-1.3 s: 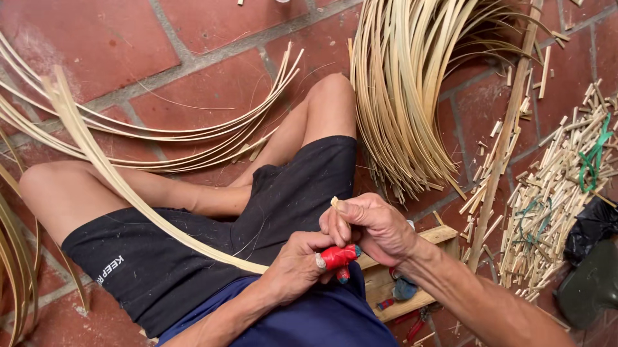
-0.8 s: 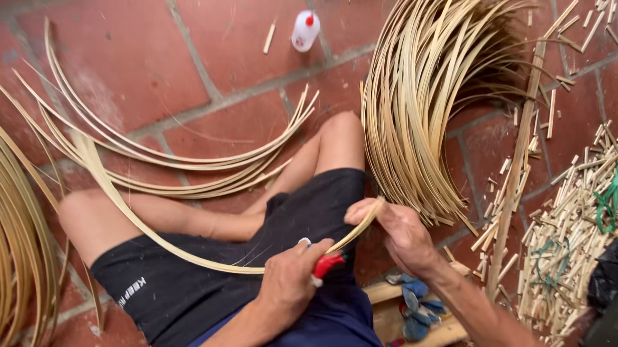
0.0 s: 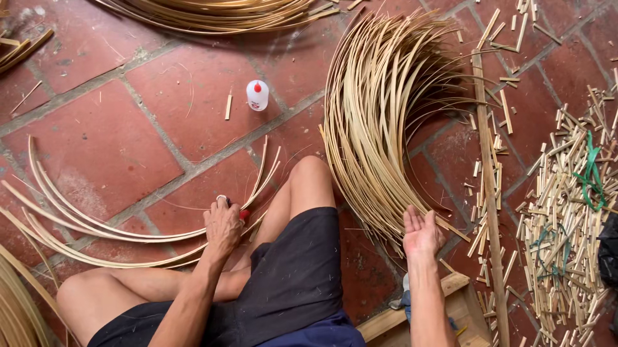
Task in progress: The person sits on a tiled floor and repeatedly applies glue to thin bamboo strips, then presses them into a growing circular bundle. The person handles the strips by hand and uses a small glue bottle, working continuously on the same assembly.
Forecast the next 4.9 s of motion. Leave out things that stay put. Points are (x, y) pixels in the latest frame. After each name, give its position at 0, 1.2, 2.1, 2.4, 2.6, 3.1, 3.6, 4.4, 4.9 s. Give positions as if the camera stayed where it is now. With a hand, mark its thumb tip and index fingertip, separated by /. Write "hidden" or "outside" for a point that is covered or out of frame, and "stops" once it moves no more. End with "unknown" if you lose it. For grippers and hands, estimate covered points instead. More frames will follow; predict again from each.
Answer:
bunch of thin curved bamboo strips: (145, 237) (155, 316) (148, 341) (156, 341) (163, 326) (157, 334) (159, 326) hidden hidden
bunch of thin curved bamboo strips: (145, 264) (145, 264) (145, 264) (145, 264) (145, 264) (145, 264) (145, 264) (136, 259) (159, 282)
left hand: (239, 217)/(236, 211) (282, 266)/(294, 264) (290, 265)/(302, 260) (296, 283)/(308, 277) (304, 291)/(312, 290) (298, 286)/(308, 284) (290, 286)/(282, 255) (209, 232)/(208, 230) (227, 246)/(232, 233)
right hand: (432, 210)/(421, 212) (306, 235)/(298, 208) (321, 240)/(281, 243) (323, 246)/(301, 272) (307, 246)/(303, 280) (281, 242)/(294, 274) (311, 243)/(308, 253) (431, 215)/(420, 219) (285, 219)/(290, 203)

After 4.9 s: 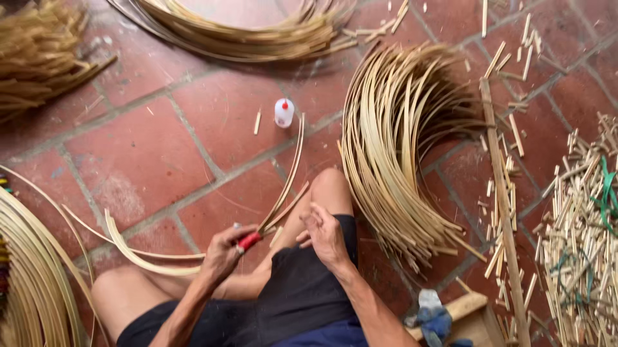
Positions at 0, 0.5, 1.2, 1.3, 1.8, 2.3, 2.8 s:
bunch of thin curved bamboo strips: (191, 271) (186, 291) (183, 288) (183, 292) (131, 300) (168, 264) (189, 294)
single long thin bamboo strip: (174, 256) (174, 256) (174, 256) (174, 256) (178, 261) (161, 269) (154, 326)
left hand: (252, 242)/(257, 231) (282, 244)/(291, 247) (297, 243)/(309, 242) (294, 246)/(306, 244) (238, 207)/(250, 210) (277, 199)/(288, 202) (301, 231)/(312, 230)
right hand: (306, 217)/(310, 205) (298, 200)/(305, 172) (315, 213)/(312, 191) (331, 208)/(314, 199) (247, 224)/(246, 220) (301, 190)/(298, 177) (342, 168)/(333, 148)

